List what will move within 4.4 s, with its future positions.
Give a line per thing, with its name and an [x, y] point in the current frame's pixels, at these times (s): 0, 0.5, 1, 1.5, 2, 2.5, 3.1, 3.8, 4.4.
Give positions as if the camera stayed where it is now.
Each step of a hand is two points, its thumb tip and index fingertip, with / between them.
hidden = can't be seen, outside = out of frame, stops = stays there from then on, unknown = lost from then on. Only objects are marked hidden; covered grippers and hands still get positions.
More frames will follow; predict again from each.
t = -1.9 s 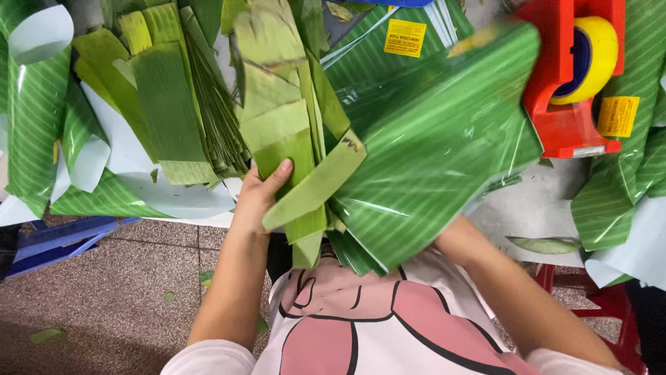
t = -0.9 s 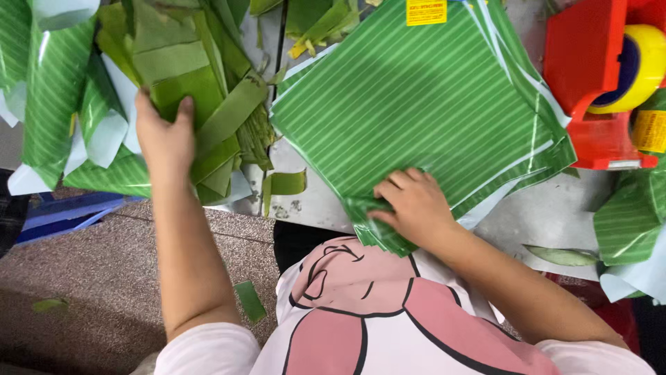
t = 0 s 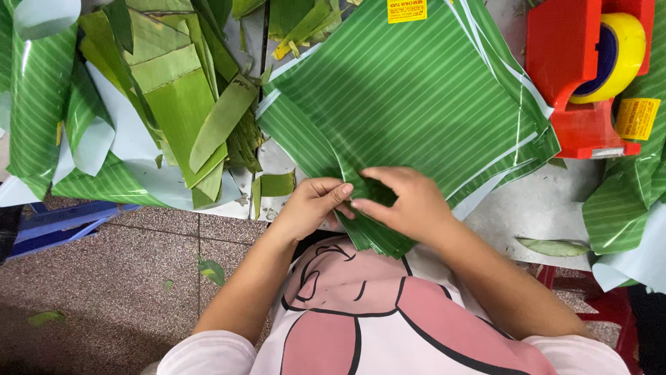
green striped wrapping sheet with white back: [401, 109] [361, 120] [463, 151] [464, 103] [437, 144] [462, 148] [462, 148] [372, 126] [389, 124]
bunch of banana leaf pieces: [179, 96] [179, 96] [179, 96] [171, 65] [114, 88] [404, 103] [397, 150] [413, 138] [386, 178]
left hand: [348, 187]/[353, 201] [343, 192]/[342, 200] [277, 161]/[258, 151] [204, 125]/[179, 91] [152, 143]/[133, 112] [346, 191]/[341, 150] [376, 204]/[363, 152] [347, 247]/[361, 233] [346, 218]/[367, 203]
right hand: [358, 205]/[367, 175] [413, 180]/[419, 170] [478, 191]/[486, 161] [454, 169]/[450, 147] [450, 219]/[446, 211] [392, 169]/[383, 145] [401, 154]/[400, 135] [423, 163]/[427, 134] [396, 198]/[394, 178]

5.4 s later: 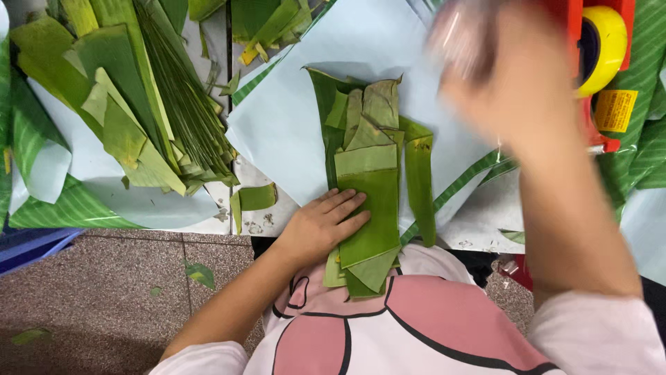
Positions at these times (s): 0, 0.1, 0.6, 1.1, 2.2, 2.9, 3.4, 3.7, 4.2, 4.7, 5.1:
green striped wrapping sheet with white back: [369, 120] [369, 120] [369, 111] [367, 110] [372, 126] [369, 137] [367, 126] [370, 117] [362, 70] [446, 187] [367, 129]
bunch of banana leaf pieces: [366, 177] [364, 177] [358, 119] [367, 118] [356, 133] [351, 113] hidden hidden hidden hidden hidden
plastic-wrapped pink meat roll: [463, 42] [396, 147] hidden hidden hidden hidden hidden hidden hidden hidden hidden
left hand: [345, 230]/[363, 213] [345, 232]/[362, 216] [361, 161]/[349, 141] [356, 164]/[356, 143] [355, 208]/[352, 162] [367, 162]/[361, 138] [365, 149]/[357, 106] [367, 132]/[363, 88] [364, 51]/[381, 12] [373, 209]/[365, 163] [364, 180]/[363, 127]
right hand: [454, 65]/[482, 25] [410, 178]/[420, 136] [376, 190]/[399, 136] [365, 189]/[370, 155] [386, 192]/[375, 166] [378, 187]/[380, 149] [375, 139]/[379, 104] [375, 143]/[384, 102] [354, 99]/[372, 53] [426, 157]/[411, 163] [391, 173]/[388, 170]

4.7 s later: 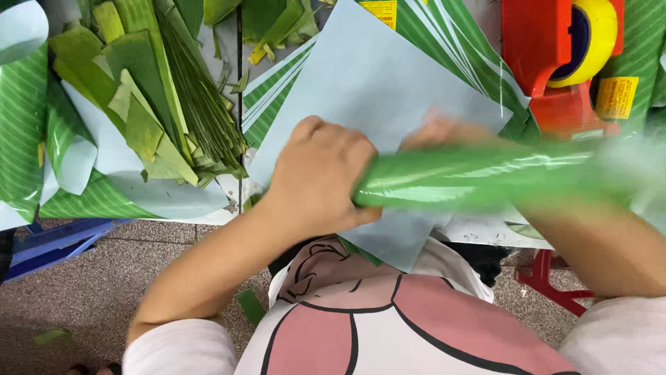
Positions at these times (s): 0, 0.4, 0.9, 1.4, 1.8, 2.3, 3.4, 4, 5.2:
green striped wrapping sheet with white back: [447, 177] [370, 125] [377, 140] [373, 129] [385, 133] [414, 142] outside outside outside
green striped wrapping sheet with white back: [375, 115] [375, 115] [375, 115] [375, 115] [375, 115] [375, 115] [390, 117] [390, 122] [382, 129]
bunch of banana leaf pieces: hidden hidden hidden hidden hidden hidden [152, 92] [156, 89] [402, 136]
strip of clear tape: hidden hidden hidden hidden [590, 142] [448, 212] hidden hidden hidden
left hand: [376, 201]/[367, 155] [367, 173]/[367, 124] [358, 183]/[375, 150] [361, 191]/[362, 139] [371, 194]/[368, 130] [392, 201]/[388, 127] [83, 74]/outside [164, 104]/[153, 113] [169, 112]/[157, 101]
right hand: [428, 150]/[414, 157] [394, 167]/[392, 166] [392, 199]/[395, 192] [594, 104]/[604, 109] [589, 157]/[591, 165] [460, 210]/[458, 202] [410, 210]/[413, 191] [393, 201]/[398, 195] [410, 156]/[406, 140]

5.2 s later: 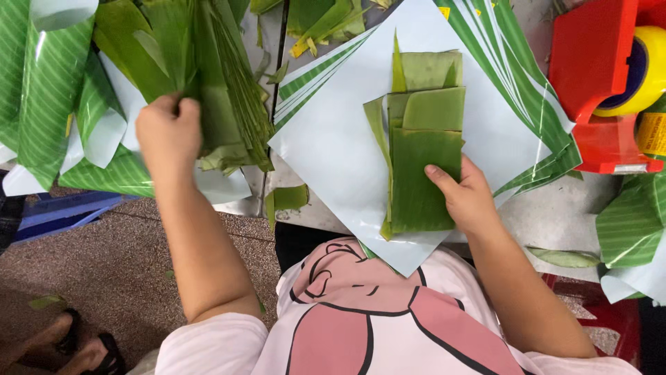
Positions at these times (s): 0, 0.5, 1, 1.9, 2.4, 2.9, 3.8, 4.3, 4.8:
green striped wrapping sheet with white back: [411, 135] [411, 135] [397, 126] [395, 132] [395, 132] [395, 132] [407, 121] [399, 128] [398, 143]
bunch of banana leaf pieces: [425, 146] [401, 142] [403, 149] [387, 150] [374, 159] [378, 164] [400, 121] [389, 114] [391, 130]
left hand: [195, 95]/[184, 83] [369, 177]/[365, 150] [368, 267]/[382, 253] [363, 223]/[386, 216] [357, 222]/[384, 203] [356, 231]/[383, 217] [384, 171]/[384, 142] [387, 183]/[384, 147] [388, 160]/[390, 141]
right hand: [430, 167]/[427, 150] [435, 171]/[412, 159] [416, 172]/[417, 144] [391, 180]/[406, 146] unknown

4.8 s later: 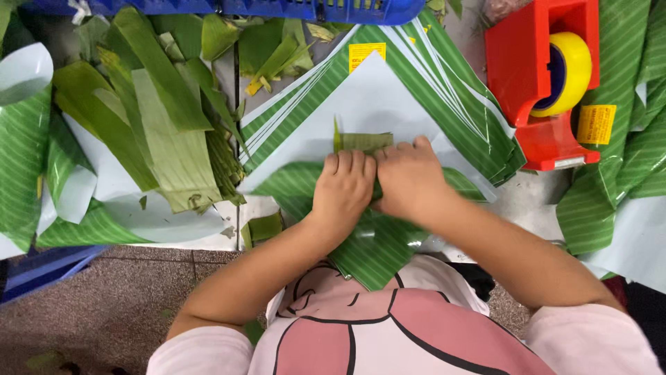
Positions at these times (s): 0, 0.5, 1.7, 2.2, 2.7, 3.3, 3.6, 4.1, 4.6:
green striped wrapping sheet with white back: [369, 156] [372, 168] [389, 145] [404, 158] [389, 165] [50, 148] [73, 141] stops
bunch of banana leaf pieces: [164, 130] [164, 130] [164, 130] [164, 130] [164, 130] [164, 130] [164, 130] [161, 120] [94, 124]
strip of clear tape: hidden hidden [561, 184] [437, 237] hidden hidden hidden hidden hidden
left hand: [364, 173]/[362, 155] [359, 187]/[363, 146] [371, 215]/[379, 173] [386, 213]/[379, 157] [350, 212]/[384, 199] [85, 114]/outside [184, 109]/[122, 68] [205, 140]/[156, 96] [132, 167]/[68, 120]
right hand: [379, 202]/[385, 169] [382, 191]/[380, 162] [570, 185]/[569, 196] [450, 233]/[451, 231] [374, 237]/[379, 226] [379, 222]/[383, 209] [379, 229]/[375, 202] [377, 243]/[375, 197] [375, 235]/[378, 209]

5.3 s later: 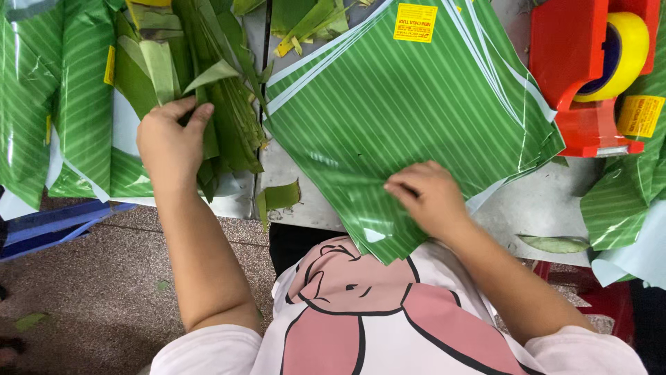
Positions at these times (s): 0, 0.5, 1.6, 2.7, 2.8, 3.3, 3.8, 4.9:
green striped wrapping sheet with white back: [401, 120] [471, 115] [397, 115] [563, 192] [520, 201] [399, 123] [417, 128] [416, 114]
green striped wrapping sheet with white back: hidden hidden hidden [371, 126] [381, 103] [386, 242] [440, 254] [440, 254]
bunch of banana leaf pieces: [172, 73] [191, 104] [200, 98] [200, 98] [200, 98] [200, 98] [188, 77] [201, 103]
left hand: [208, 104]/[190, 92] [189, 147]/[135, 114] [218, 121]/[150, 94] [317, 170]/[309, 188] [328, 182]/[327, 182] [298, 195]/[308, 211] [266, 152]/[234, 121] [217, 134]/[174, 108]
right hand: [389, 189]/[393, 181] [448, 196]/[446, 177] [387, 192]/[389, 171] [630, 169]/[635, 159] [525, 192]/[526, 181] [438, 209]/[432, 200] [442, 223]/[436, 186] [213, 106]/[230, 77]

